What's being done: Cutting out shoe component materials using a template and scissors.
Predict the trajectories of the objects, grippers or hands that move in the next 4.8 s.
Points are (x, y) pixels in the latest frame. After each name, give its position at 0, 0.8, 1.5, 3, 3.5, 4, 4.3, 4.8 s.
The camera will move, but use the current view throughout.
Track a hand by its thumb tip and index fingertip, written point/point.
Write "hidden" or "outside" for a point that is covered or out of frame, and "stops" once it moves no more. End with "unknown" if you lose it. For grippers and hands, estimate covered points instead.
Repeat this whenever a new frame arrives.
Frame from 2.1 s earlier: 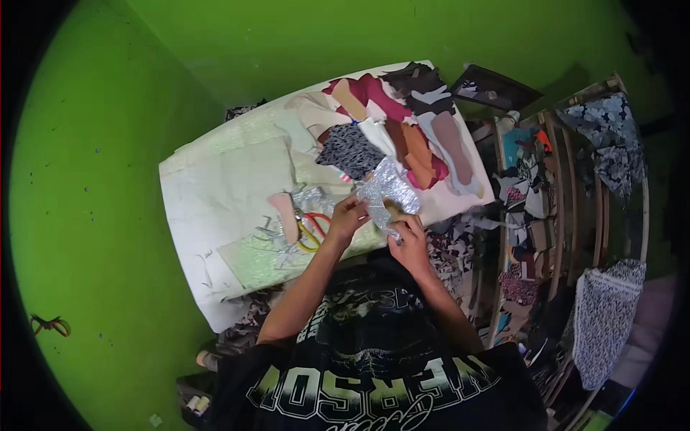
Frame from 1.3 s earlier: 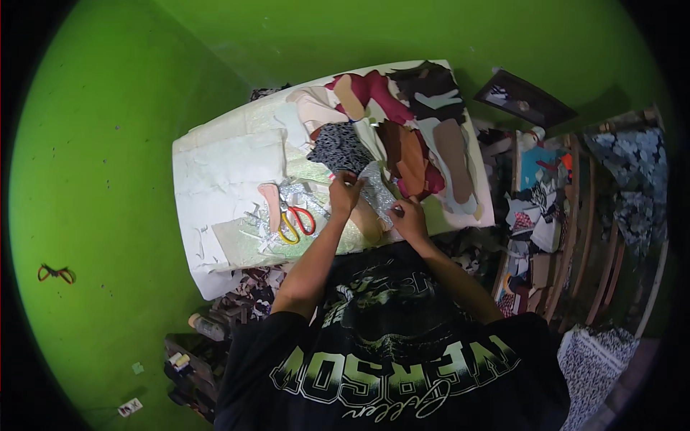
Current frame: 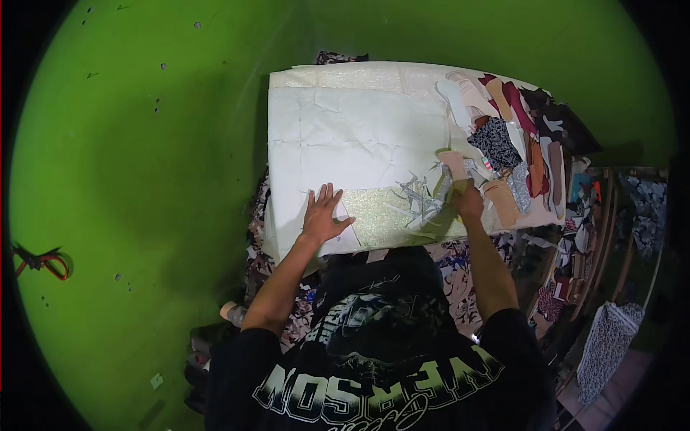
red and yellow handled scissors: (454, 195) (454, 195) (454, 195) (454, 195) (489, 199) (534, 227) (534, 199) (494, 182)
pink shoe template: (456, 168) (378, 166) (438, 159) (502, 174) (518, 162) stops
large white-backed glitter sheet: (350, 143) (350, 143) (350, 143) (350, 143) (350, 143) (350, 143) (350, 143) (369, 141)
left hand: (349, 222)/(339, 191) (336, 214)/(321, 177) (385, 194)/(386, 156) (439, 211)/(435, 199) (440, 200)/(444, 186) (422, 205)/(409, 208) (436, 196)/(414, 201) (431, 194)/(433, 190)
right hand: (455, 192)/(466, 184) (387, 184)/(386, 171) (442, 176)/(444, 164) (481, 185)/(491, 180) (478, 197)/(474, 197) (519, 241)/(517, 230) (517, 217)/(510, 199) (478, 185)/(471, 189)

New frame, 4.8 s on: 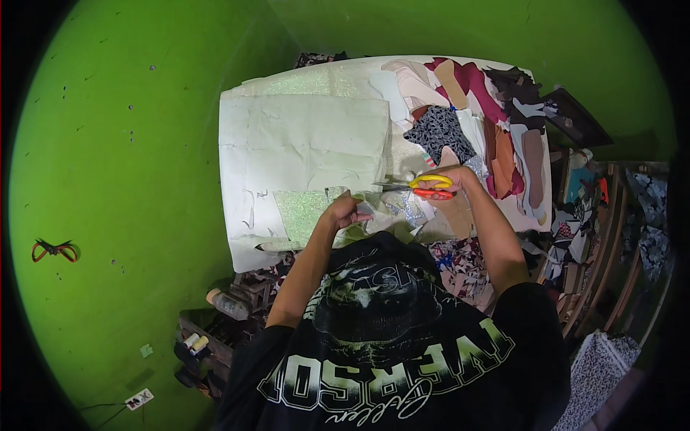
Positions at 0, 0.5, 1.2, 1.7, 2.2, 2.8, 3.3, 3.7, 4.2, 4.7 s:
red and yellow handled scissors: (420, 185) (414, 188) (397, 180) (394, 176) (393, 163) (384, 159) stops
ragged white and silver offcut: (377, 214) (377, 215) (377, 213) (371, 211) (356, 219) (402, 206) (396, 211) (382, 183) (332, 197) (255, 193)
left hand: (365, 197)/(372, 193) (377, 198)/(379, 201) (383, 200)/(383, 199) (380, 199)/(379, 199) (358, 206)/(362, 206) (395, 193)/(403, 175) (393, 164)/(416, 178) (375, 162)/(377, 148) (325, 199)/(321, 181) (250, 197)/(246, 190)
right hand: (417, 188)/(414, 191) (420, 195)/(415, 192) (398, 177)/(398, 184) (394, 179)/(395, 181) (407, 180)/(399, 160) (395, 206)/(406, 181) (393, 200)/(396, 178) (400, 152)/(392, 150) (331, 186)/(333, 174) (318, 187)/(318, 183)

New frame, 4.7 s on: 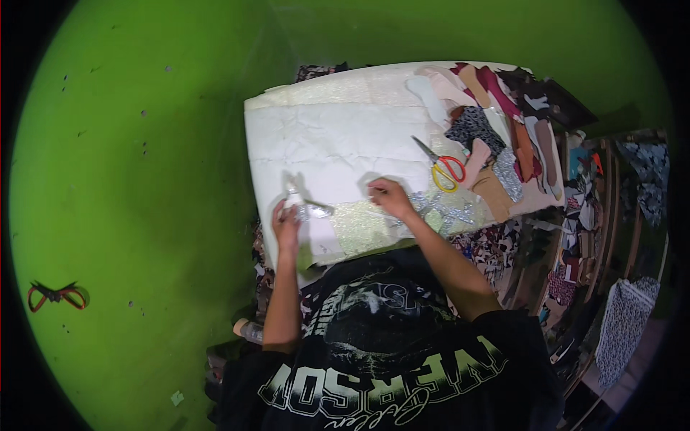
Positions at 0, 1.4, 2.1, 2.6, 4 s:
red and yellow handled scissors: (441, 166) (446, 164) (446, 161) (460, 174) (460, 174)
pink shoe template: (475, 163) (475, 163) (475, 163) (473, 159) (420, 163)
left hand: (294, 209)/(286, 202) (359, 199)/(364, 201) (378, 184)/(381, 186) (404, 186)/(405, 187) (413, 183)/(413, 183)
right hand: (370, 191)/(368, 187) (440, 188)/(439, 178) (436, 190)/(436, 164) (465, 176)/(480, 162) (420, 180)/(424, 180)

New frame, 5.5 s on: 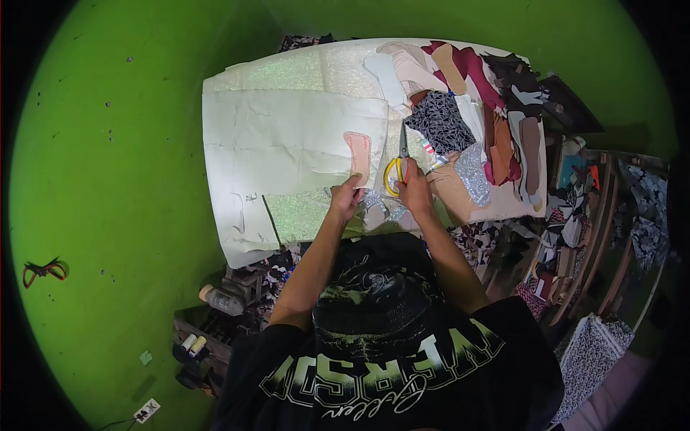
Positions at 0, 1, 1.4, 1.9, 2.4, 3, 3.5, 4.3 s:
red and yellow handled scissors: (401, 164) (370, 219) (366, 222) (366, 212) (367, 206) (374, 193) (394, 183) (398, 146)
pink shoe template: (359, 157) (363, 158) (361, 161) (362, 164) (361, 165) (362, 167) stops
large white-backed glitter sheet: (289, 143) (289, 145) (287, 146) (287, 149) (286, 150) (286, 151) (288, 150) (276, 153)
left hand: (359, 176)/(360, 176) (364, 176)/(366, 180) (363, 177)/(365, 181) (364, 180)/(364, 185) (362, 180)/(363, 181) (362, 185)/(362, 185) (363, 188)/(363, 186) (361, 191)/(364, 191)
right hand: (397, 184)/(410, 162) (366, 214)/(366, 219) (366, 214)/(366, 222) (372, 201)/(366, 212) (370, 194)/(366, 205) (376, 183)/(371, 196) (393, 172)/(390, 184) (399, 146)/(402, 157)

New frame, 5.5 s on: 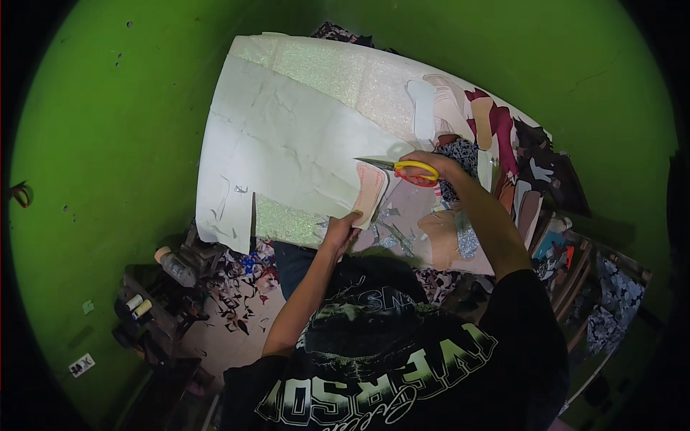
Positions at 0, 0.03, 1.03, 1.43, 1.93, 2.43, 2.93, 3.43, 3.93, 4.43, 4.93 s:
red and yellow handled scissors: (403, 170) (405, 171) (348, 269) (336, 255) (337, 253) (337, 243) (338, 234) (341, 224) (344, 215) (346, 213) (346, 227)
pink shoe template: (369, 193) (369, 193) (363, 222) stops
large white-backed glitter sheet: (289, 141) (289, 141) (286, 150) (283, 156) (287, 161) (289, 164) (286, 162) stops
left hand: (359, 213)/(359, 211) (359, 212)/(360, 212) (336, 208)/(334, 210) (335, 211)/(331, 214) (335, 211)/(333, 211) (332, 214)/(333, 215) (327, 206)/(326, 208) (331, 210)/(327, 210) (329, 212)/(326, 211) (330, 210)/(327, 209) (333, 207)/(335, 197)
right hand: (399, 175)/(405, 178) (402, 177)/(406, 180) (345, 261)/(346, 265) (333, 245)/(331, 248) (332, 242)/(331, 243) (335, 227)/(332, 231) (333, 225)/(336, 226) (338, 212)/(338, 216) (343, 204)/(338, 208) (347, 201)/(340, 208) (350, 213)/(342, 227)

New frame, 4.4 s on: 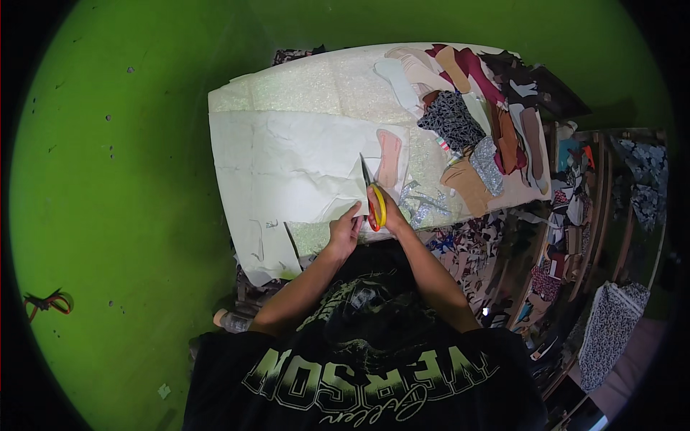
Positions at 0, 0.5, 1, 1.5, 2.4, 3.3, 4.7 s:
red and yellow handled scissors: (373, 196) (379, 207) (424, 157) (430, 158) stops
pink shoe template: (389, 157) (389, 157) (389, 157) (415, 151) (421, 139) (441, 169) (462, 168)
white rough-cut shoe piece: hidden hidden (379, 196) (365, 184) (383, 185) (370, 146) (376, 141)
left hand: (359, 205)/(356, 206) (360, 200)/(358, 191) (358, 169)/(350, 164) (356, 163)/(358, 160) (379, 162)/(385, 161) (355, 137)/(361, 132) (357, 134)/(361, 129)
right hand: (370, 188)/(367, 199) (377, 197)/(376, 214) (415, 173)/(425, 152) (371, 187)/(383, 166) (398, 173)/(401, 143) (393, 179)/(397, 144) (389, 166)/(390, 164)

